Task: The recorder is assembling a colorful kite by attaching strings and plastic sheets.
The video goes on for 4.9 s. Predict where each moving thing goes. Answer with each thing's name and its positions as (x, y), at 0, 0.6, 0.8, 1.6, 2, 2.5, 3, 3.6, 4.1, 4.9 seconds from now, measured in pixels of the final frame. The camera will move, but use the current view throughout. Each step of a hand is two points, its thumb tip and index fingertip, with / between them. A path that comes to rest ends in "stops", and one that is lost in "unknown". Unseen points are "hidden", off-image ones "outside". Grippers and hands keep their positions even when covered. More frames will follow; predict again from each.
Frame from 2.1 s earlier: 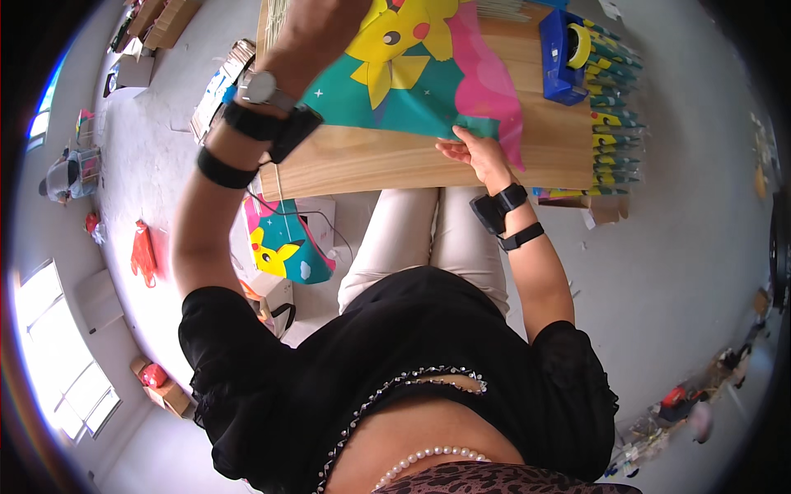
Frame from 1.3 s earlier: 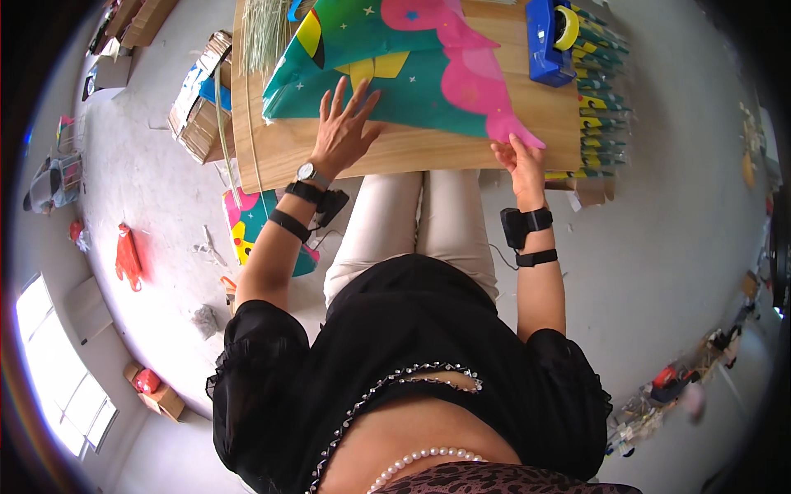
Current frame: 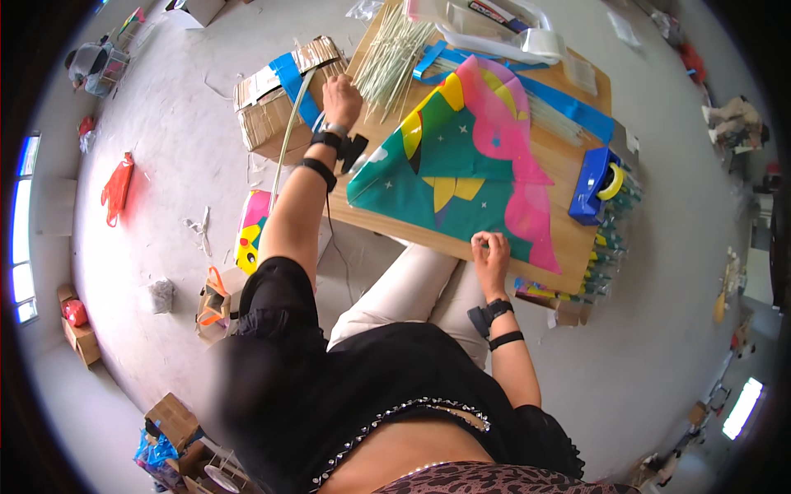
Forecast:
thin white kite rod: hidden hidden hidden (503, 263) (506, 297) (494, 262) (493, 233) (496, 234) (499, 242) (495, 241)
left hand: (354, 87)/(354, 79) (355, 69)/(357, 70) (349, 68)/(346, 68) (431, 302)/(434, 298) (434, 324)/(437, 320) (425, 285)/(429, 282) (424, 221)/(441, 217) (428, 225)/(445, 220) stops
right hand: (474, 240)/(478, 238) (474, 246)/(480, 241) (473, 245)/(480, 240) (489, 268)/(482, 253) (490, 300)/(489, 294) (516, 284)/(513, 276) (534, 286)/(531, 281) (536, 282)/(537, 277) (514, 250)/(519, 244) (498, 243)/(501, 244)

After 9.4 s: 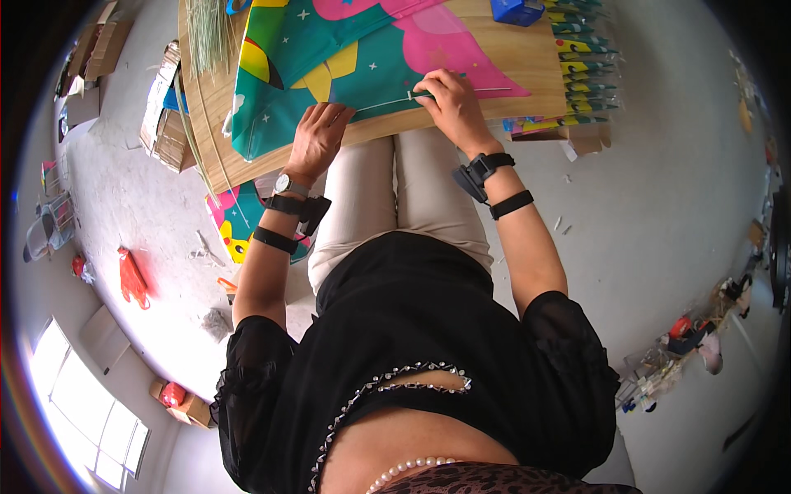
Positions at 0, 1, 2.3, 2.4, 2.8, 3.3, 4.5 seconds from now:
left hand: (341, 124)/(352, 110) (313, 143)/(307, 124) (329, 149)/(312, 126) (329, 149)/(312, 126) (331, 150)/(314, 126) (330, 150)/(314, 125) (437, 131)/(448, 113)
right hand: (419, 98)/(419, 93) (506, 104)/(518, 89) (504, 103)/(512, 85) (504, 103)/(512, 85) (504, 103)/(512, 85) (504, 103)/(512, 86) (535, 2)/outside

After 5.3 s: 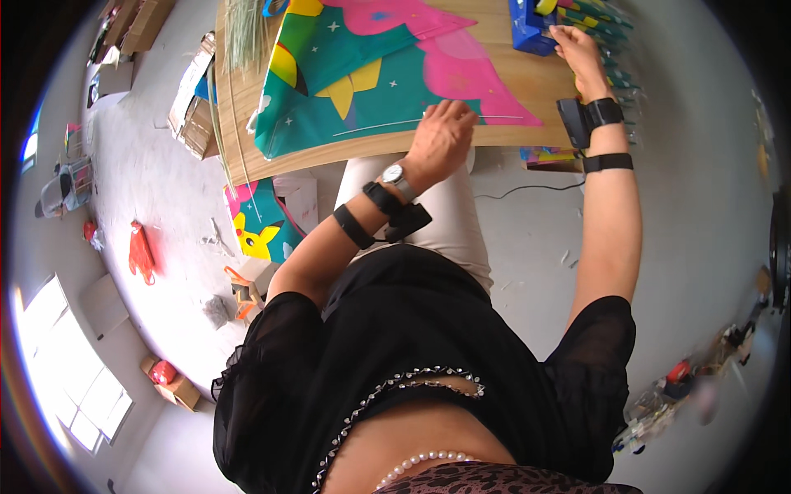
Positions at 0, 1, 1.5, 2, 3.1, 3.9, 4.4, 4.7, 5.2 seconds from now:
thin white kite rod: (421, 119) (427, 117) (429, 118) (424, 118) hidden (380, 124) stops
left hand: (468, 132)/(475, 121) (330, 140)/(328, 133) (335, 137)/(333, 133) (335, 153)/(330, 134) unknown
right hand: (549, 27)/(546, 29) (557, 28)/(554, 29) (558, 29)/(555, 30) (556, 33)/(553, 29) (556, 30)/(553, 29) (553, 29)/(550, 28) (554, 24)/(547, 28) (553, 23)/(544, 28) (552, 11)/(547, 18)

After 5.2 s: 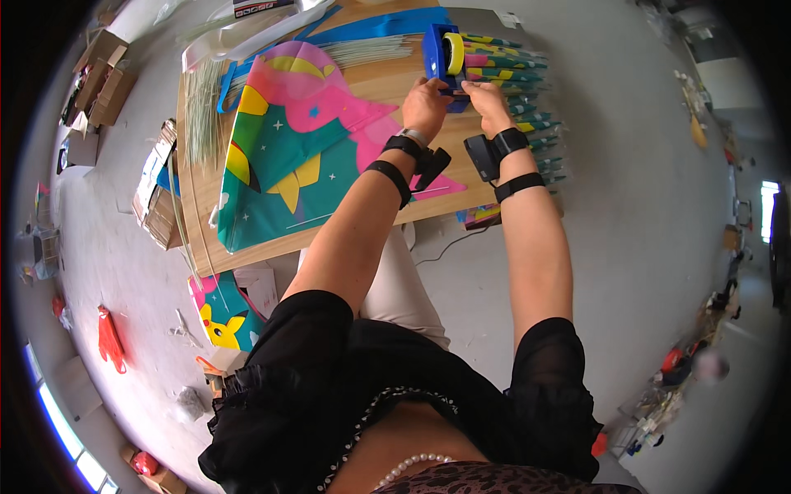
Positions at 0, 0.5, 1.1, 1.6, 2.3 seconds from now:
left hand: (451, 97)/(445, 85) (450, 95)/(442, 82) (432, 86)/(437, 77) (454, 79)/(458, 59) (454, 93)/(448, 98)
right hand: (460, 80)/(457, 87) (495, 276)/(490, 270) (468, 302)/(463, 302) (456, 296)/(453, 298) (461, 294)/(458, 295)

